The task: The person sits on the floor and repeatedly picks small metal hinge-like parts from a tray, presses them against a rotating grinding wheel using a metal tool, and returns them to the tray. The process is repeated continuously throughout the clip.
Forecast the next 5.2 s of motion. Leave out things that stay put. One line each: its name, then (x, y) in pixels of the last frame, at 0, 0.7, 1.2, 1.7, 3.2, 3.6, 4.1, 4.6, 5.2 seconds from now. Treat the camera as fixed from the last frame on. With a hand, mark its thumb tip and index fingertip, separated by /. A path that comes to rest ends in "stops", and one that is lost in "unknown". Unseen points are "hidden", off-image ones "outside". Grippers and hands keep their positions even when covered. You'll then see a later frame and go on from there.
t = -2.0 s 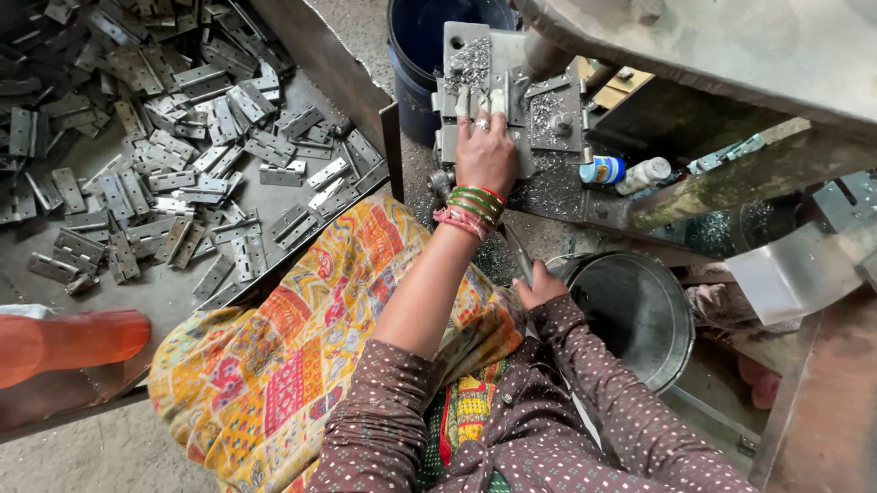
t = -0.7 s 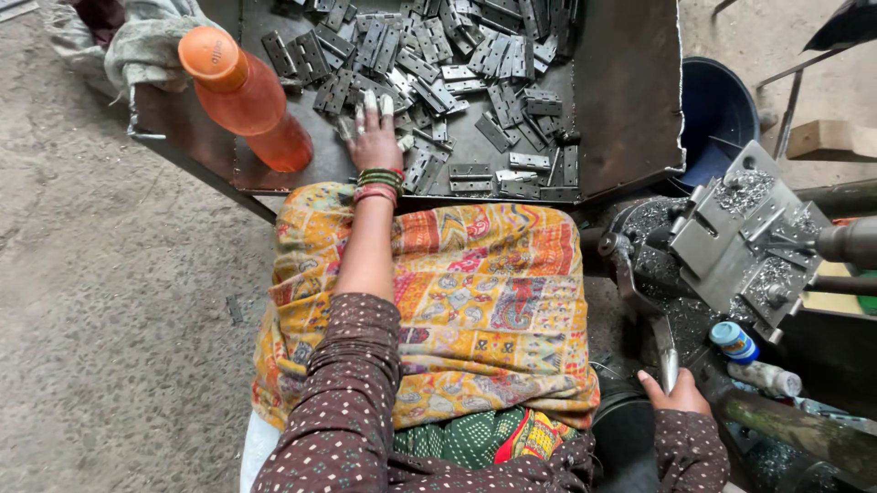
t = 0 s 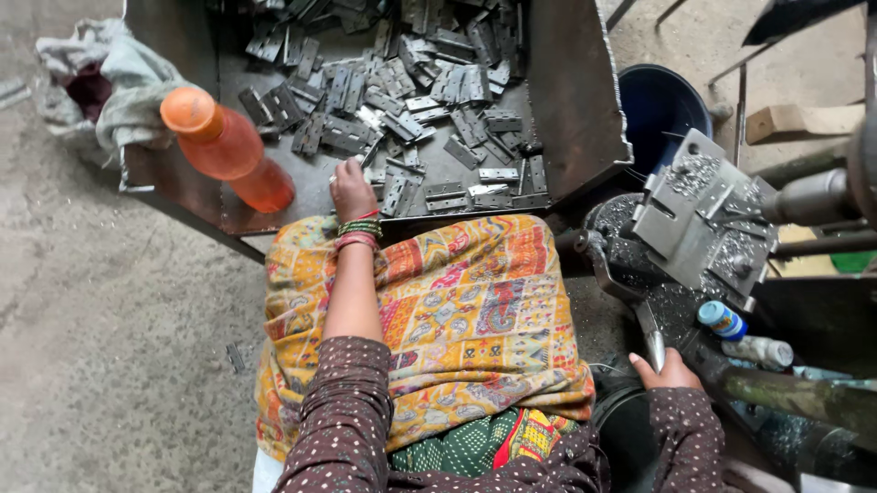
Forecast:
metal lever handle: (648, 323) (620, 330) (623, 333) (606, 335) (620, 341) (630, 334) stops
steel hinges: (356, 173) (694, 239) (700, 233) (703, 221) (714, 207) (703, 275) (699, 228) (707, 218) (708, 220)
left hand: (362, 169)/(356, 153) (650, 277)/(674, 263) (668, 262)/(664, 254) (678, 246)/(677, 235) (675, 241)/(672, 236) (675, 286)/(686, 276) (666, 255)/(675, 227) (680, 244)/(677, 235) (676, 249)/(674, 243)
right hand: (633, 357)/(662, 364) (600, 353)/(630, 360) (602, 351)/(633, 355) (589, 351)/(612, 354) (604, 352)/(633, 353) (617, 348)/(642, 345) (614, 352)/(640, 348) (610, 352)/(637, 346) (600, 353)/(634, 358)

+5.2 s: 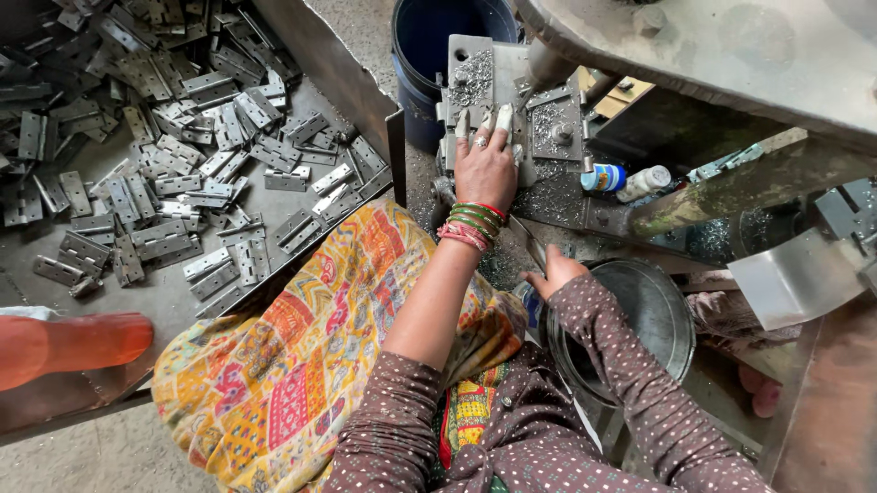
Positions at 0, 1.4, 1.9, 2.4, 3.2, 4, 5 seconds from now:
metal lever handle: (532, 246) (521, 255) (553, 226) (534, 229) (530, 246) (528, 249) (519, 255)
steel hinges: (506, 123) (513, 82) (504, 94) stops
steel hinges: hidden hidden hidden (185, 266) (262, 231) (468, 152) (542, 274)
left hand: (508, 159)/(506, 153) (512, 135)/(507, 133) (355, 205)/(343, 183) (185, 265)/(183, 251) (272, 234)/(266, 204) (448, 182)/(458, 160) (524, 291)/(525, 268)
right hand: (520, 277)/(551, 261) (518, 274)/(537, 265) (566, 253)/(581, 231) (555, 250)/(568, 234) (543, 268)/(555, 251) (532, 268)/(544, 249) (559, 271)/(551, 258)

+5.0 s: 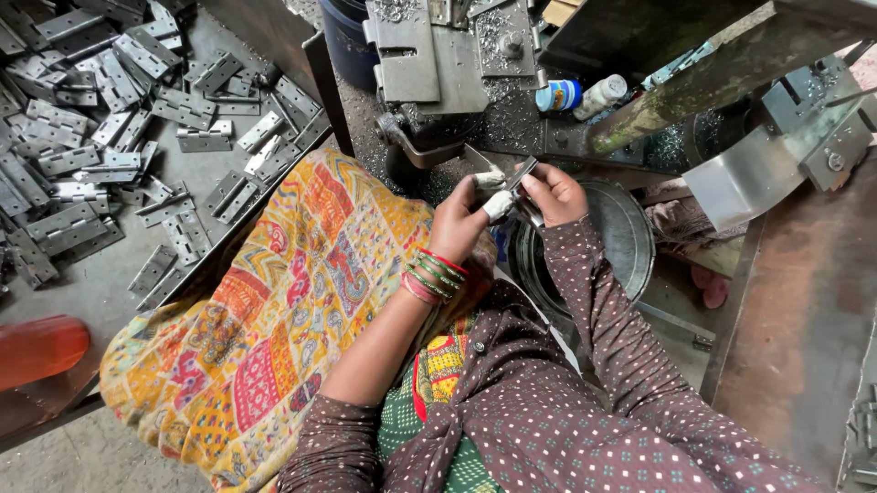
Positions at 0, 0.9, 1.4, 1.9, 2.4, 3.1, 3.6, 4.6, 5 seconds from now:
metal lever handle: (488, 167) (488, 167) (513, 185) (493, 168) (490, 183) (494, 176) (488, 182) (487, 179) (497, 165)
steel hinges: (513, 185) (506, 178) (464, 93) (451, 41) (453, 35) (453, 32) (454, 29) outside (453, 39)
left hand: (497, 203)/(495, 180) (495, 219)/(482, 181) (484, 124)/(488, 98) (458, 76)/(452, 72) (461, 76)/(456, 65) (461, 75)/(457, 69) (460, 74)/(457, 70) (456, 36)/(450, 32) (460, 80)/(455, 82)
right hand: (529, 179)/(520, 168) (533, 179)/(524, 174) (525, 176)/(517, 170) (493, 199)/(513, 167) (484, 206)/(505, 186) (490, 200)/(510, 178) (483, 209)/(501, 186) (483, 202)/(503, 185) (494, 185)/(512, 163)

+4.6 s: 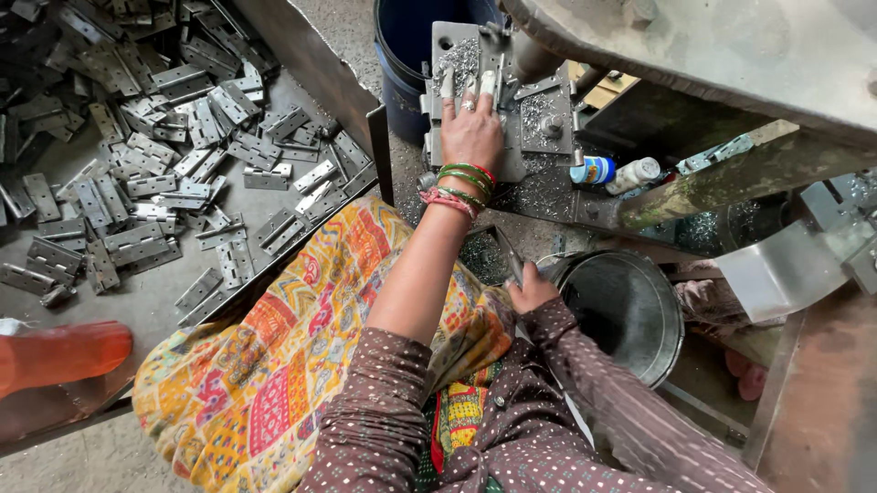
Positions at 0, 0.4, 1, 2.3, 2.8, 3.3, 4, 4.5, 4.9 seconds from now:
metal lever handle: (510, 255) (521, 244) (520, 244) (521, 247) (520, 244) (512, 247) (520, 239) (522, 249) (515, 208)
steel hinges: (496, 82) (490, 127) (483, 122) (493, 113) (490, 113) (489, 112) (490, 87) (494, 66) (494, 66)
left hand: (493, 122)/(488, 118) (492, 162)/(488, 163) (498, 152)/(497, 140) (493, 143)/(488, 136) (492, 143)/(488, 132) (494, 145)/(488, 134) (497, 134)/(490, 130) (510, 155)/(504, 141) (241, 222)/(238, 216)
right hand: (504, 274)/(526, 259) (516, 260)/(537, 240) (516, 257)/(533, 239) (515, 264)/(534, 248) (510, 270)/(536, 254) (505, 278)/(529, 256) (512, 271)/(542, 258) (510, 267)/(535, 237) (536, 235)/(563, 222)

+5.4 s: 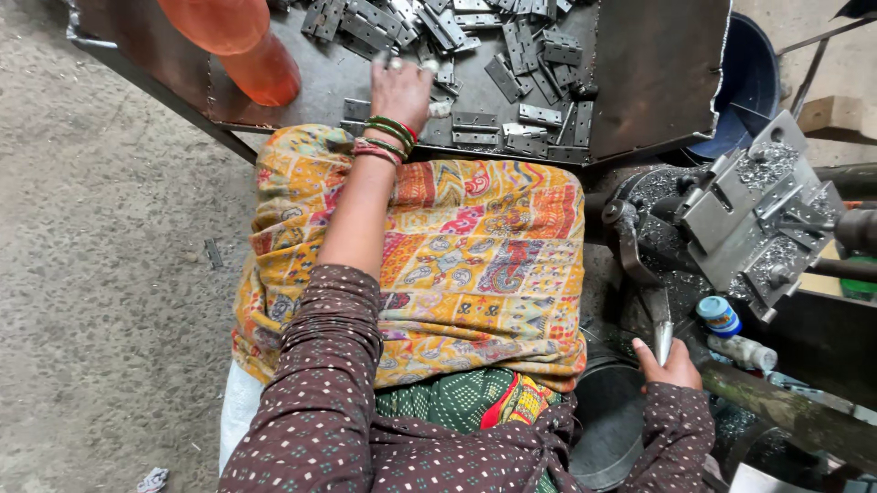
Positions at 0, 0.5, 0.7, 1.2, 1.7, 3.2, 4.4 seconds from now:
metal lever handle: (660, 315) (656, 318) (639, 323) (619, 324) (618, 320) (587, 317) (637, 335)
steel hinges: (428, 107) (414, 124) (487, 137) (720, 261) (722, 232) (745, 203) (705, 279)
left hand: (426, 90)/(430, 80) (417, 107)/(428, 106) (481, 145)/(497, 147) (689, 300)/(708, 288) (694, 256)/(690, 250) (709, 229)/(699, 225) (690, 300)/(723, 285)
right hand: (635, 342)/(658, 352) (633, 343)/(654, 354) (613, 345)/(640, 352) (593, 338)/(625, 344) (591, 336)/(618, 346) (563, 333)/(590, 337) (626, 345)/(660, 337)

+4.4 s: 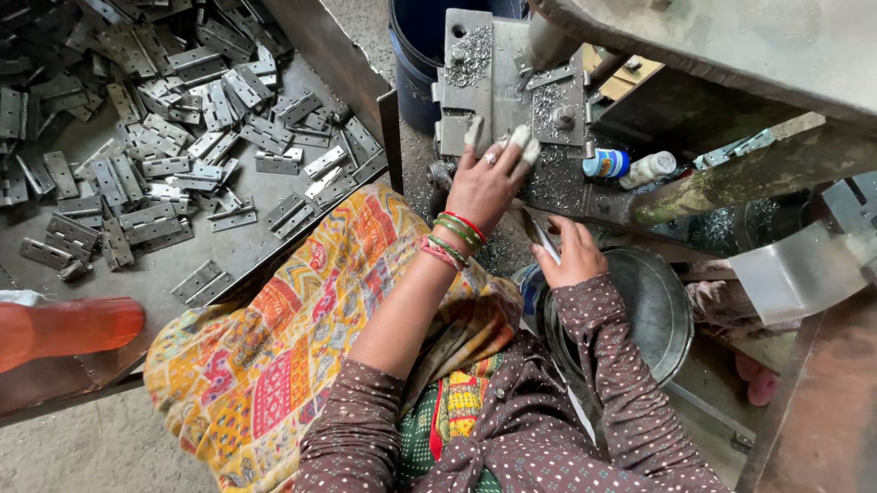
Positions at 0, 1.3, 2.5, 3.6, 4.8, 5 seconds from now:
metal lever handle: (537, 233) (536, 228) (525, 242) (520, 249) (546, 201) (547, 200)
steel hinges: (513, 156) (508, 103) (506, 98) (513, 69) (527, 40) (527, 40)
steel hinges: (201, 283) (201, 283) (201, 283) (201, 283) (173, 275) (182, 267)
left hand: (521, 180)/(527, 148) (511, 138)/(507, 124) (510, 131)/(505, 127) (518, 118)/(510, 120) (201, 243)/(195, 233) (211, 251)/(212, 243)
right hand: (536, 248)/(555, 218) (531, 254)/(551, 224) (517, 268)/(542, 245) (510, 268)/(535, 251) (549, 240)/(576, 219) (549, 239)/(577, 218)

